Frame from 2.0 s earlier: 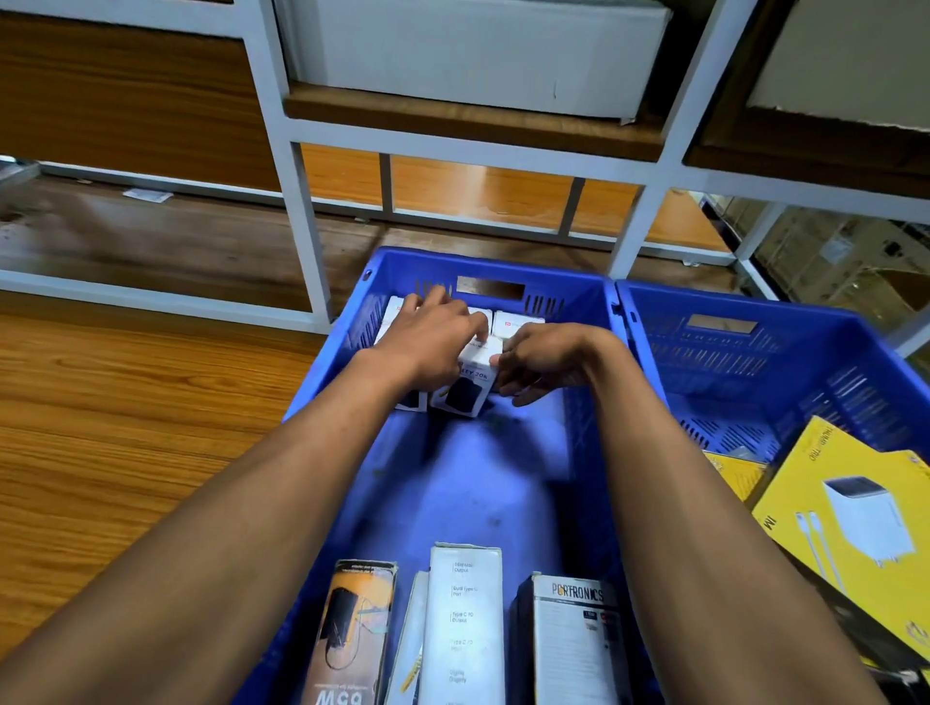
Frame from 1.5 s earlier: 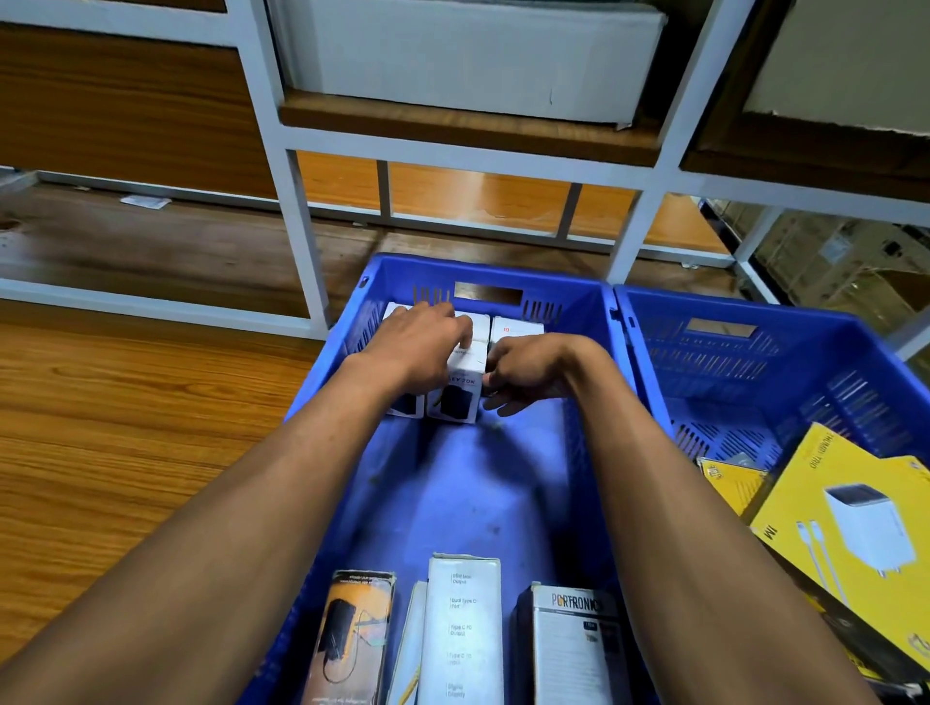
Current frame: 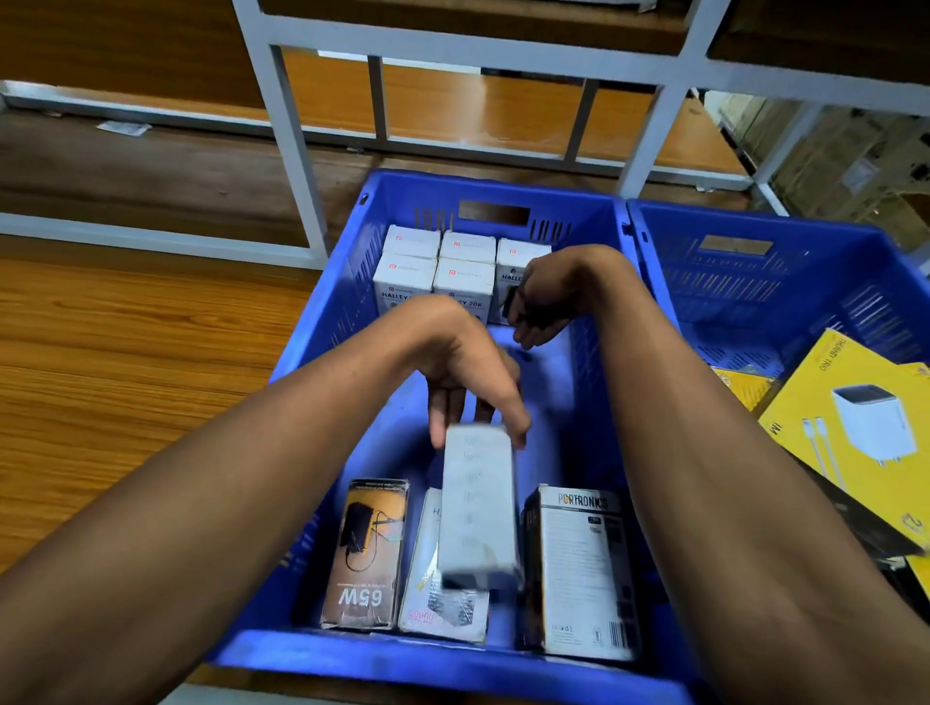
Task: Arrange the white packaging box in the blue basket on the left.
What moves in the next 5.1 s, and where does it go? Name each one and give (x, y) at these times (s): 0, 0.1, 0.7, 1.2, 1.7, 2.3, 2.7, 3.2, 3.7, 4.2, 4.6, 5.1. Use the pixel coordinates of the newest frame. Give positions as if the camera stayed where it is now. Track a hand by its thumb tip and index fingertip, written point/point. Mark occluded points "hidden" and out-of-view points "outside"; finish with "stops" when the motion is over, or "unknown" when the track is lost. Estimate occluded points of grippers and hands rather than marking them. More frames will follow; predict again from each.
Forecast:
white Halley 20K box: (480, 504) (487, 460) (531, 309) (531, 298) stops
white Halley 20K box: (581, 571) (581, 571) (581, 571) (581, 571) (581, 571) (581, 571) (581, 571) (581, 571) (581, 571) (585, 572) (557, 557) (507, 319)
left hand: (513, 442)/(494, 445) (515, 397)/(504, 410) (524, 238)/(517, 259) (530, 281)/(539, 240) (513, 297)/(530, 257) (498, 302)/(520, 273) (476, 295)/(506, 267) (475, 308)/(485, 248) (541, 339)/(507, 322) (587, 508)/(573, 496) (561, 511)/(574, 487) (515, 260)/(488, 282)
right hand: (529, 310)/(520, 328) (528, 315)/(518, 334) (513, 231)/(511, 283) (537, 284)/(518, 269) (550, 279)/(550, 279) (554, 287)/(542, 290) (554, 288)/(542, 287) (555, 291)/(545, 296) (563, 261)/(546, 263) (551, 253)/(553, 249) (553, 251)/(554, 252) (522, 230)/(518, 239)

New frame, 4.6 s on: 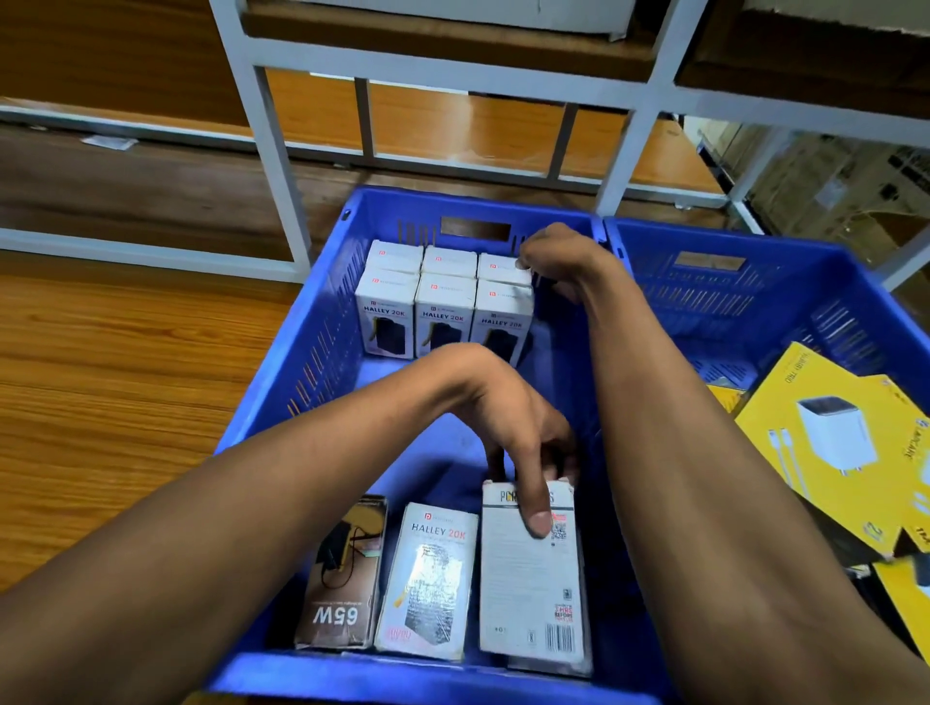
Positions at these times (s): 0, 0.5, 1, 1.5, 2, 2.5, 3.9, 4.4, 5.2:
white Halley 20K box: (530, 570) (482, 334) (467, 297) (467, 240) (452, 287) (399, 332) (351, 306) stops
white Halley 20K box: (344, 579) (344, 579) (344, 579) (344, 579) (344, 579) (344, 579) (342, 560) (333, 578) (433, 338)
left hand: (536, 523)/(551, 499) (492, 274)/(467, 296) (442, 207)/(434, 262) (465, 196)/(462, 202) (475, 247)/(473, 225) (447, 282)/(444, 291) (410, 286)/(426, 299) (406, 336)/(428, 351) (420, 329)/(434, 333)
right hand: (532, 266)/(532, 266) (500, 245)/(496, 254) (445, 289)/(455, 247) (494, 210)/(479, 225) (474, 278)/(469, 241) (449, 326)/(446, 297) (351, 512)/(377, 492) (306, 532)/(357, 502) (492, 300)/(468, 310)

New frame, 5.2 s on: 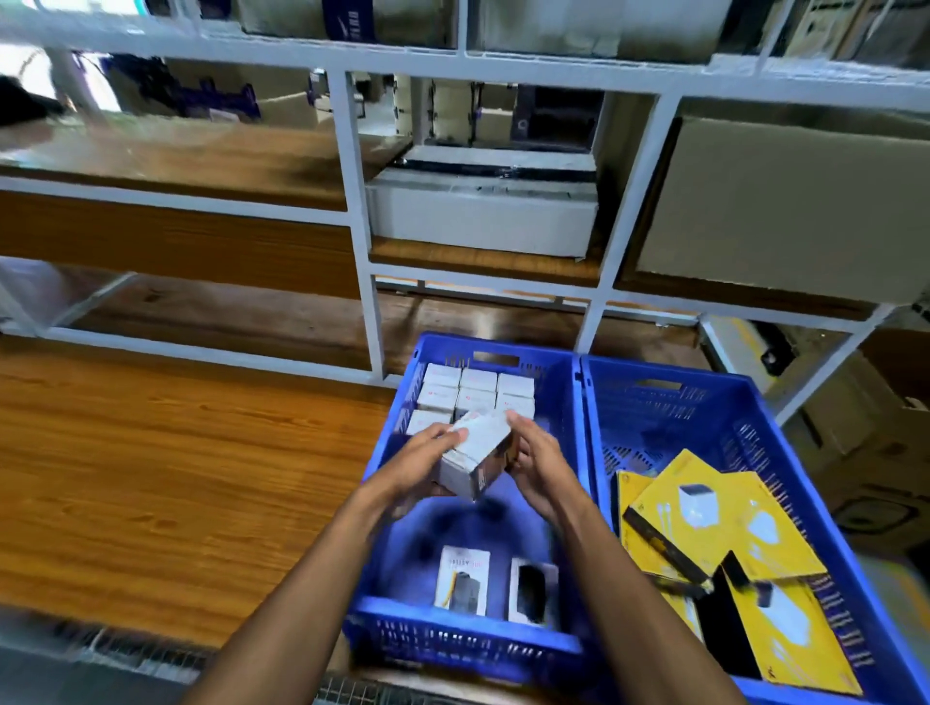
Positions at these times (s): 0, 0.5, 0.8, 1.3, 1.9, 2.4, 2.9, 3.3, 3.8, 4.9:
white Halley 20K box: (477, 454) (513, 417) (512, 427) (493, 428) (477, 430) stops
white Halley 20K box: (462, 581) (462, 581) (462, 581) (462, 581) (462, 581) (462, 581) (472, 578) (497, 485) (521, 439) (514, 446)
left hand: (466, 438)/(473, 437) (492, 426)/(486, 403) (489, 402)/(478, 395) (479, 442)/(473, 399) (456, 441)/(469, 418) (475, 470)/(465, 464) (491, 552)/(468, 524) (494, 482)/(492, 454) (508, 448)/(511, 409) (477, 472)/(504, 427)
right hand: (505, 421)/(492, 425) (536, 405)/(507, 419) (520, 415)/(503, 418) (496, 449)/(500, 413) (487, 471)/(481, 436) (505, 481)/(496, 483) (497, 538)/(493, 537) (528, 467)/(517, 455) (543, 446)/(538, 422) (520, 463)/(518, 429)

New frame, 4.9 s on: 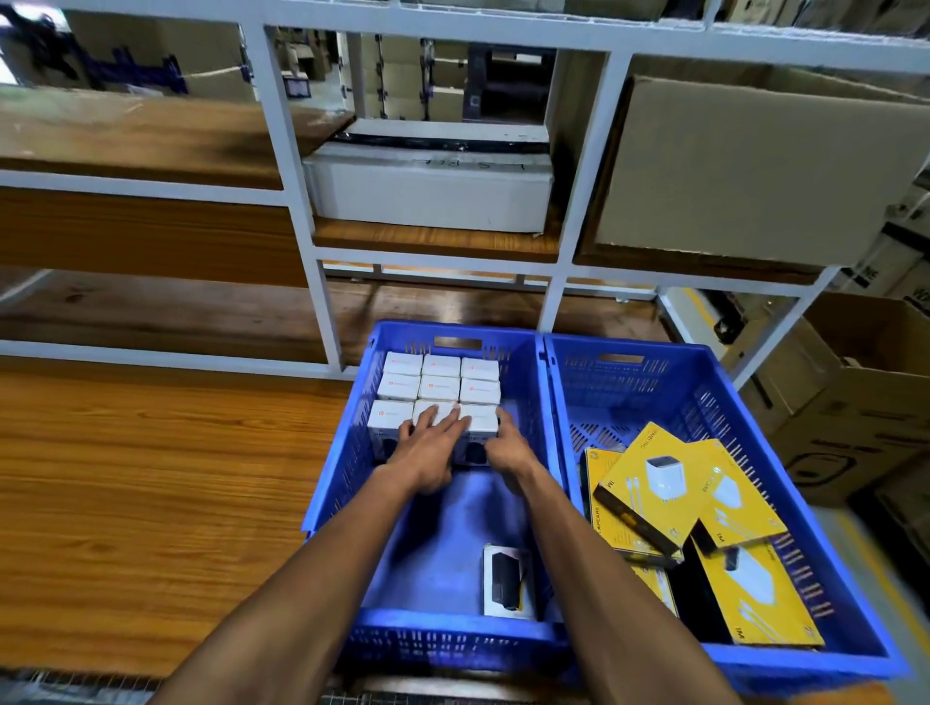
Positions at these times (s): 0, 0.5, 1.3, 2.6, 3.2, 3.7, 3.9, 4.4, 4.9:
white Halley 20K box: (507, 581) (507, 581) (505, 578) (416, 468) (393, 477) (379, 445) stops
left hand: (439, 463)/(465, 414) (467, 504)/(462, 481) (493, 575)/(484, 552) (425, 482)/(427, 438) (377, 470)/(396, 435) (374, 463)/(394, 433) (379, 457)/(394, 417) (381, 454)/(392, 419) (382, 446)/(397, 400)
right hand: (482, 450)/(479, 414) (492, 471)/(508, 449) (504, 497)/(498, 498) (448, 505)/(438, 479) (462, 463)/(486, 456) (467, 449)/(509, 425) (460, 444)/(494, 425) (460, 440)/(490, 433) (455, 440)/(499, 406)

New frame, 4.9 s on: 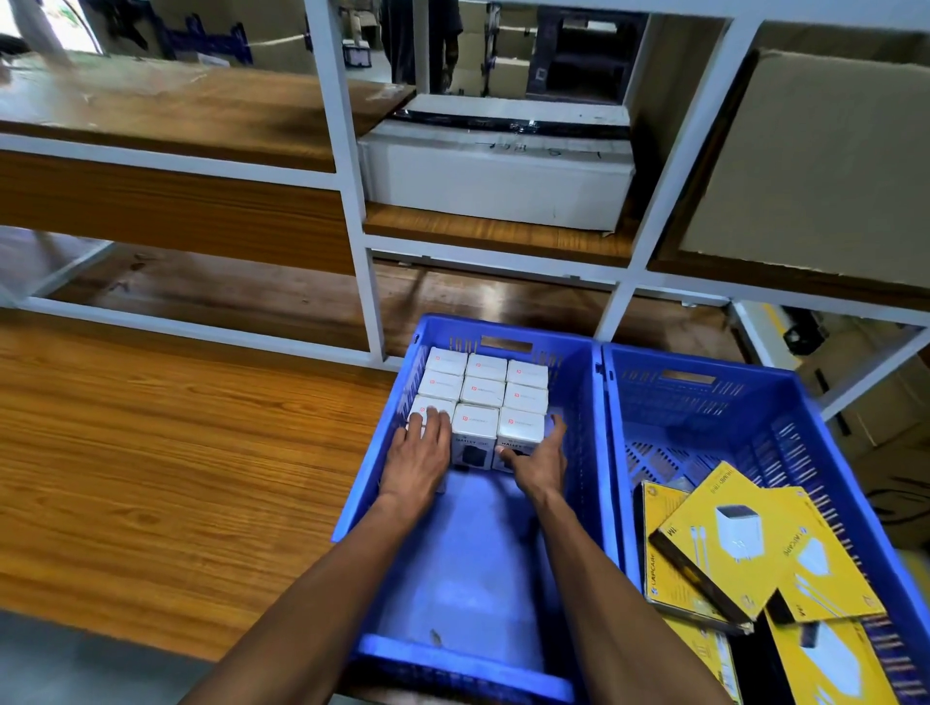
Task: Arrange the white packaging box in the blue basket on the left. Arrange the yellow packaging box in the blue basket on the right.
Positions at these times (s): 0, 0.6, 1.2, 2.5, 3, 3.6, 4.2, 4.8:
yellow charger box: (725, 539) (725, 539) (725, 539) (704, 549) (727, 531) (732, 443) (748, 436) (720, 408)
left hand: (420, 452)/(439, 406) (433, 464)/(452, 432) (431, 465)/(456, 422) (666, 495)/(660, 489) (688, 484)/(684, 490) (732, 472)/(670, 424) (754, 417)/(722, 380) (683, 408)/(685, 372)
right hand: (497, 453)/(547, 420) (496, 458)/(539, 408) (502, 463)/(548, 425) (697, 480)/(728, 456) (717, 471)/(718, 455) (775, 434)/(745, 426) (766, 411)/(768, 370) (743, 409)/(743, 385)

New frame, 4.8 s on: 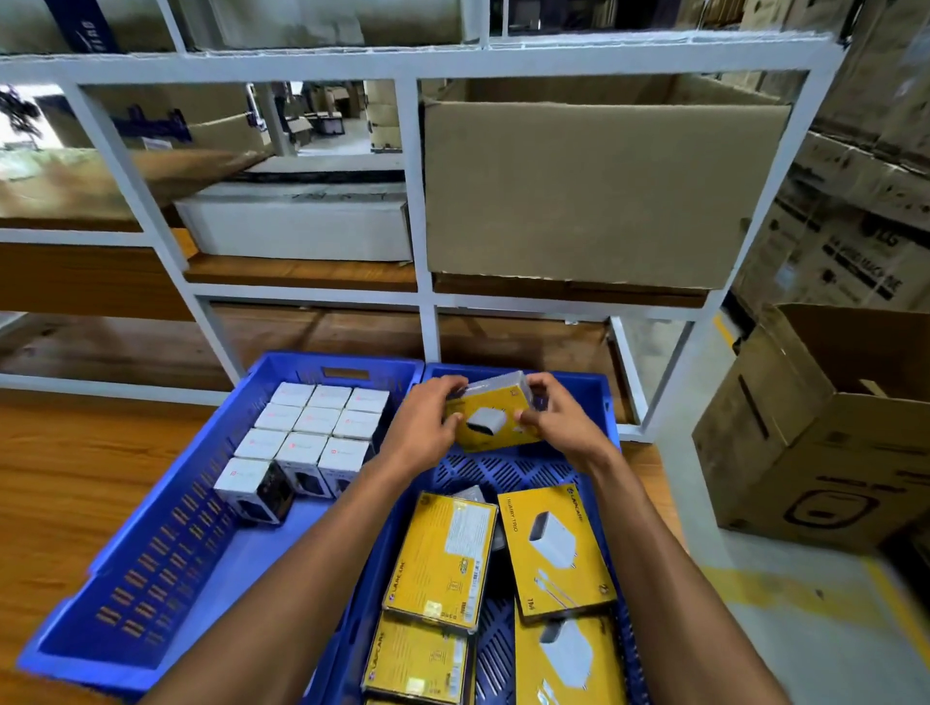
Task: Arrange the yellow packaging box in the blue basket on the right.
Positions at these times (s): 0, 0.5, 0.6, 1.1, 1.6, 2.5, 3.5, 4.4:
yellow charger box: (493, 413) (484, 439) (482, 439) (467, 429) stops
yellow charger box: (442, 558) (442, 558) (442, 558) (442, 558) (442, 558) (442, 558) (432, 573) (502, 430)
left hand: (460, 415)/(463, 382) (432, 447)/(444, 417) (428, 450)/(441, 419) (429, 450)/(437, 419) (424, 453)/(434, 422) (435, 470)/(452, 464) (455, 534)/(448, 490) (460, 416)/(464, 403)
right hand: (516, 412)/(517, 389) (512, 448)/(520, 420) (514, 447)/(521, 416) (472, 426)/(500, 429) (491, 431)/(493, 434) (439, 547)/(474, 505) (427, 572)/(443, 509) (521, 399)/(489, 424)

